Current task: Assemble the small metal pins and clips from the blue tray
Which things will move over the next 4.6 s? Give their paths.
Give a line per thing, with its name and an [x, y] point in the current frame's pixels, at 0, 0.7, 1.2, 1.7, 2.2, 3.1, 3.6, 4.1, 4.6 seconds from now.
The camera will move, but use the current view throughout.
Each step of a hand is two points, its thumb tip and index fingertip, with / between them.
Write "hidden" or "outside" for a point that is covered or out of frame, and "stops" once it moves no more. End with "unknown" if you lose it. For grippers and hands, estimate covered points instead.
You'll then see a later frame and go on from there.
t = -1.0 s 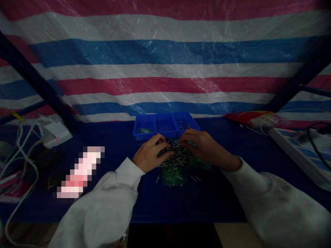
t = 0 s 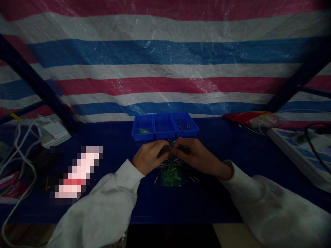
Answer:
small metal pin and clip: [171, 147] [171, 143] [172, 144] [184, 127] hidden hidden hidden hidden hidden
small metal pin and clip: hidden hidden hidden hidden hidden [171, 143] [171, 148] [171, 146] [170, 151]
left hand: [170, 152]/[170, 147] [168, 145]/[166, 143] [167, 148]/[170, 144] [161, 144]/[166, 139] [159, 146]/[165, 143] [162, 146]/[166, 145] [171, 153]/[171, 151] [169, 147]/[170, 147] [167, 150]/[172, 148]
right hand: [173, 150]/[175, 155] [173, 146]/[173, 152] [175, 147]/[175, 150] [186, 130]/[186, 125] [176, 148]/[174, 147] [179, 146]/[171, 146] [174, 149]/[173, 150] [174, 148]/[172, 150] [171, 154]/[173, 157]

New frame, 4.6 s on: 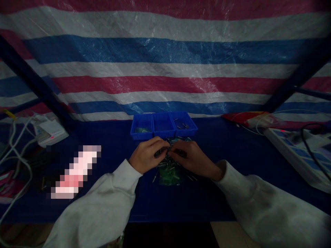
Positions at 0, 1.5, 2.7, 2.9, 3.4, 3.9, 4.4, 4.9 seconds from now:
small metal pin and clip: hidden hidden hidden hidden hidden [176, 139] [169, 144] [168, 145]
left hand: [166, 149]/[171, 147] [168, 145]/[166, 143] [159, 141]/[164, 138] [159, 141]/[164, 138] [159, 141]/[164, 139] [161, 142]/[165, 140] [166, 146]/[168, 146] [165, 148]/[170, 144]
right hand: [169, 153]/[171, 156] [171, 148]/[168, 148] [178, 145]/[177, 146] [179, 143]/[177, 146] [183, 144]/[178, 146] [183, 142]/[178, 143] [173, 146]/[170, 149] [171, 148]/[170, 153]

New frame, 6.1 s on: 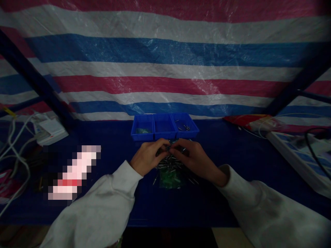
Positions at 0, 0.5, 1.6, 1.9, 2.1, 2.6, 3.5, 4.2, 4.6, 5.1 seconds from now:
left hand: [168, 153]/[171, 147] [169, 147]/[166, 147] [163, 148]/[169, 137] [165, 144]/[164, 122] [166, 146]/[163, 122] [164, 150]/[170, 137] [167, 153]/[170, 149] [168, 151]/[171, 149] [166, 147]/[169, 148] [166, 148]/[172, 144]
right hand: [172, 150]/[171, 152] [171, 151]/[170, 154] [174, 150]/[167, 141] [173, 164]/[165, 143] [176, 167]/[165, 143] [177, 158]/[170, 154] [179, 146]/[170, 142] [173, 148]/[174, 142] [175, 151]/[168, 147] [175, 150]/[169, 150]

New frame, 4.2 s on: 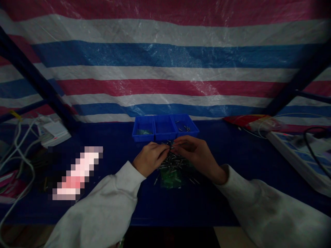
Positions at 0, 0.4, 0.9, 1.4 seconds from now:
right hand: [174, 149]/[174, 142] [175, 151]/[169, 147] [176, 150]/[169, 150] [173, 152]/[167, 151]

